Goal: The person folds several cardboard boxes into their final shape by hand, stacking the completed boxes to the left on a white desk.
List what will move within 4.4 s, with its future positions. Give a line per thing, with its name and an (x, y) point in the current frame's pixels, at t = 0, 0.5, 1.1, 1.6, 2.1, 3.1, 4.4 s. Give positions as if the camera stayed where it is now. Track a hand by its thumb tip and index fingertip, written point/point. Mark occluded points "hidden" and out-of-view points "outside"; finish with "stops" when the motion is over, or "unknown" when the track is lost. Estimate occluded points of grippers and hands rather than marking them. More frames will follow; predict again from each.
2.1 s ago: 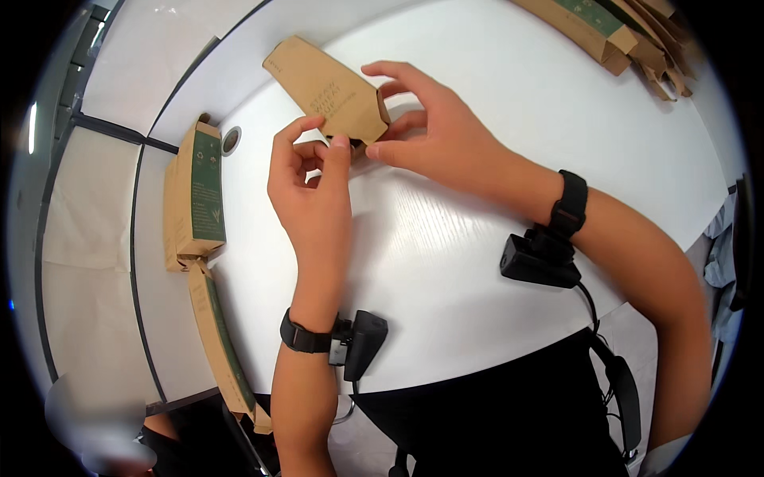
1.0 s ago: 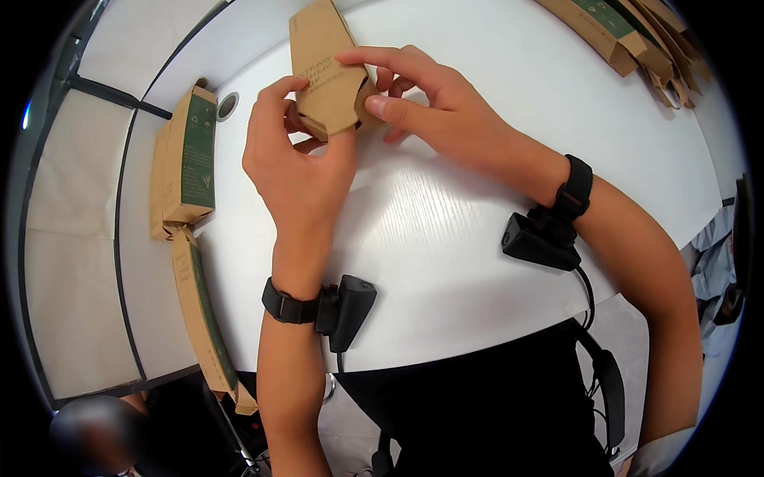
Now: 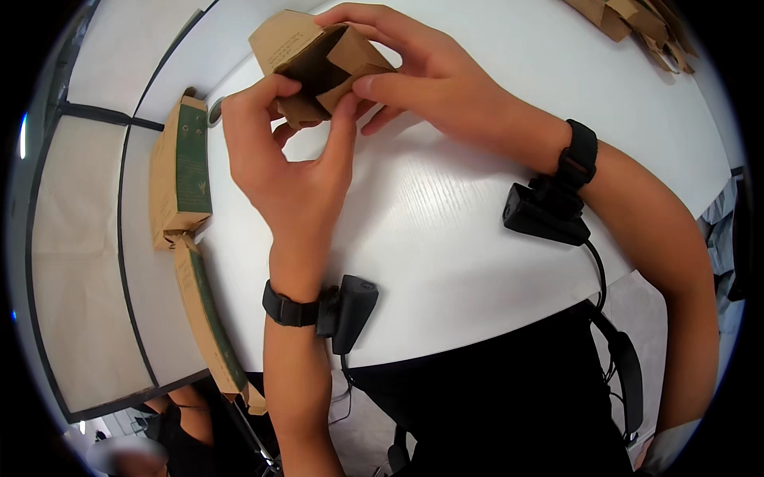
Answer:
brown and green cardboard box: (318, 67) (324, 61) (297, 62) (317, 49) (314, 49) (320, 50) (320, 56)
left hand: (352, 101)/(300, 80) (365, 114)/(344, 91) (329, 101)/(284, 95) (371, 109)/(326, 90) (336, 101)/(296, 72) (346, 104)/(280, 95) (325, 117)/(311, 97)
right hand: (362, 81)/(313, 35) (372, 67)/(353, 24) (370, 72)/(319, 33) (378, 63)/(342, 19) (355, 116)/(317, 0) (341, 89)/(323, 40) (340, 90)/(329, 69)

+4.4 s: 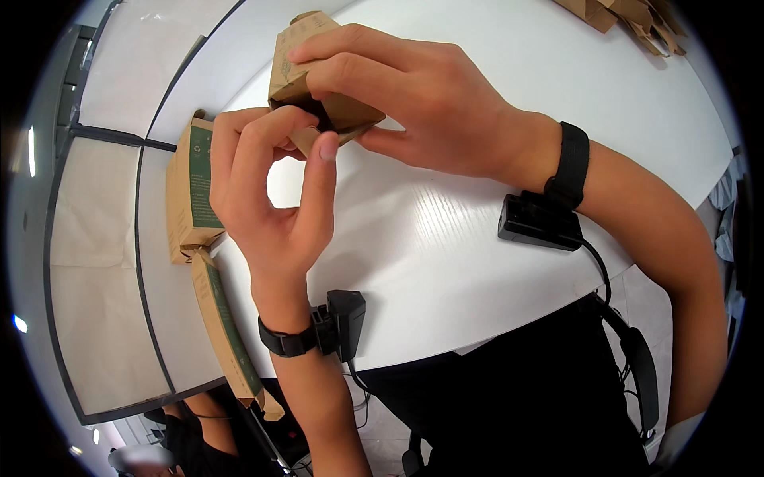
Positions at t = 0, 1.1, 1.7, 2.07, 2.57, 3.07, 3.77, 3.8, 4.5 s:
brown and green cardboard box: (315, 79) (317, 65) (312, 75) (320, 73) (321, 80) (275, 85) (146, 198) (148, 195) (154, 198)
brown and green cardboard box: (226, 329) (226, 329) (226, 329) (226, 329) (226, 329) (226, 329) (226, 329) (226, 329) (243, 321)
left hand: (324, 134)/(309, 117) (329, 121)/(304, 112) (308, 119)/(270, 109) (342, 126)/(308, 90) (338, 135)/(321, 109) (311, 118)/(238, 114) (162, 218)/(142, 229) (168, 218)/(147, 228) (248, 326)/(211, 303)
right hand: (337, 108)/(323, 91) (354, 118)/(314, 55) (355, 116)/(314, 59) (373, 103)/(335, 45) (378, 104)/(347, 79) (389, 106)/(346, 87) (392, 111)/(360, 114) (392, 112)/(361, 115) (378, 114)/(365, 114)

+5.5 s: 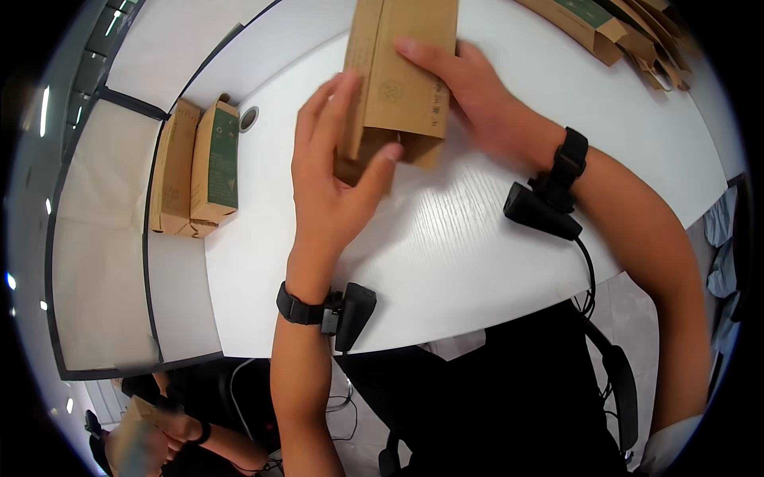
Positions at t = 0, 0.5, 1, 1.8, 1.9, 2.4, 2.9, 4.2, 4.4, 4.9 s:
brown and green cardboard box: (399, 78) (319, 111) (367, 85) (359, 99) (357, 98) (367, 92) (368, 87) (309, 84) (289, 99) (141, 169)
left hand: (389, 150)/(352, 76) (337, 136)/(276, 89) (349, 142)/(331, 100) (314, 153)/(334, 129) (309, 156)/(326, 129) (386, 153)/(338, 121) (391, 154)/(369, 120) (318, 127)/(271, 116) (297, 135)/(249, 125) (152, 194)/(119, 189)
right hand: (402, 32)/(389, 41) (388, 138)/(347, 62) (386, 135)/(367, 73) (413, 107)/(355, 58) (407, 116)/(350, 68) (403, 106)/(364, 58) (402, 97)/(367, 50) (379, 128)/(344, 88) (381, 123)/(353, 94) (376, 127)/(351, 101)

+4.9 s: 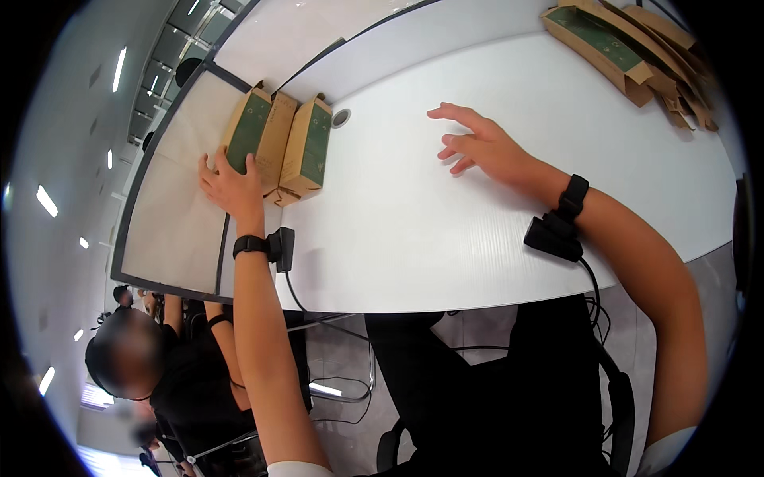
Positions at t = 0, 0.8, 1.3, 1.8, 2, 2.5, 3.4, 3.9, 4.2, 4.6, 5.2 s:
brown and green cardboard box: (599, 50) (599, 50) (542, 74) (462, 96) (508, 26) (469, 143) (432, 98) (421, 95) (427, 90) stops
left hand: (245, 157)/(217, 146) (440, 131)/(434, 116) (460, 120)/(435, 91) (448, 127)/(442, 88) (480, 141)/(406, 75) (427, 121)/(421, 82) (469, 150)/(437, 89) (445, 130)/(421, 87) (440, 132)/(431, 92) (428, 131)/(422, 96) (433, 120)/(434, 107)
right hand: (446, 138)/(429, 116) (509, 77)/(512, 32) (538, 61)/(556, 56) (472, 78)/(479, 79) (471, 99)/(474, 45) (484, 104)/(495, 85) (464, 134)/(461, 83) (466, 124)/(462, 101) (471, 123)/(448, 87) (468, 118)/(443, 89) (464, 117)/(447, 80)

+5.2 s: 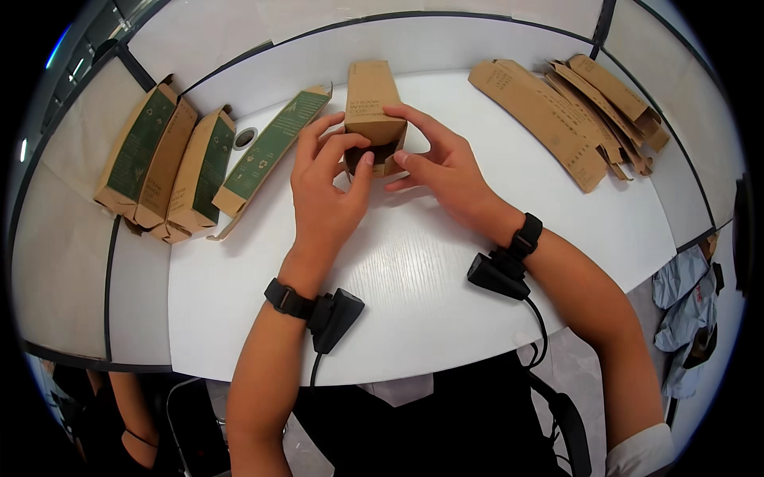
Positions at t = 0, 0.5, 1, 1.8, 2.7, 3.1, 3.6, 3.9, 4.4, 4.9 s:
brown and green cardboard box: (374, 114) (380, 112) (369, 113) (354, 115) (379, 108) (369, 110) (321, 107) (116, 87) (115, 118) (112, 125)
left hand: (362, 155)/(367, 140) (378, 171)/(370, 135) (363, 154)/(360, 164) (349, 156)/(335, 133) (358, 151)/(357, 136) (376, 156)/(353, 94) (309, 151)/(273, 103) (113, 132)/(73, 153) (124, 155)/(111, 126) (278, 195)/(242, 160)
right hand: (401, 155)/(387, 109) (407, 143)/(399, 99) (397, 157)/(381, 115) (398, 155)/(391, 104) (395, 148)/(399, 106) (384, 158)/(378, 109) (381, 175)/(363, 152) (381, 180)/(359, 165) (373, 187)/(362, 185) (374, 189)/(363, 188)

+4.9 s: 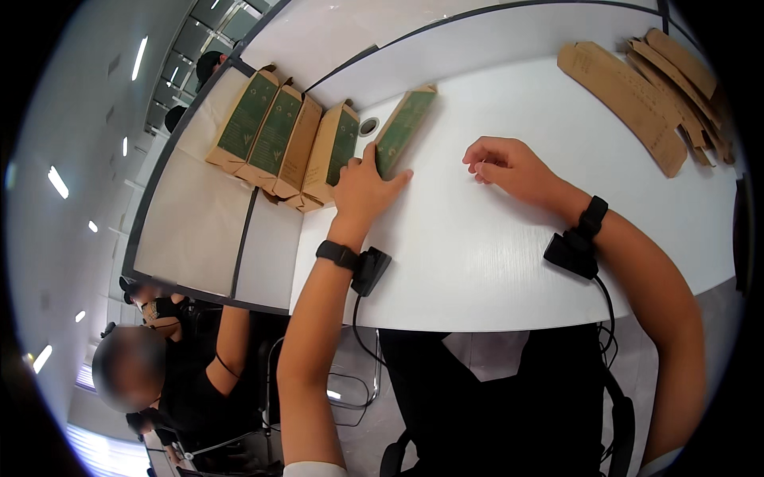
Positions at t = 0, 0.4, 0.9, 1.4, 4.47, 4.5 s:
brown and green cardboard box: (400, 134) (424, 130) (461, 122) (458, 126) (433, 163) (433, 162)
left hand: (400, 173)/(367, 144) (433, 132)/(421, 132) (447, 143)/(432, 115) (484, 168)/(477, 138) (386, 157)/(370, 121) (387, 157)/(370, 120)
right hand: (479, 169)/(471, 168) (474, 153)/(474, 114) (483, 120)/(495, 115) (495, 99)/(475, 124) outside outside

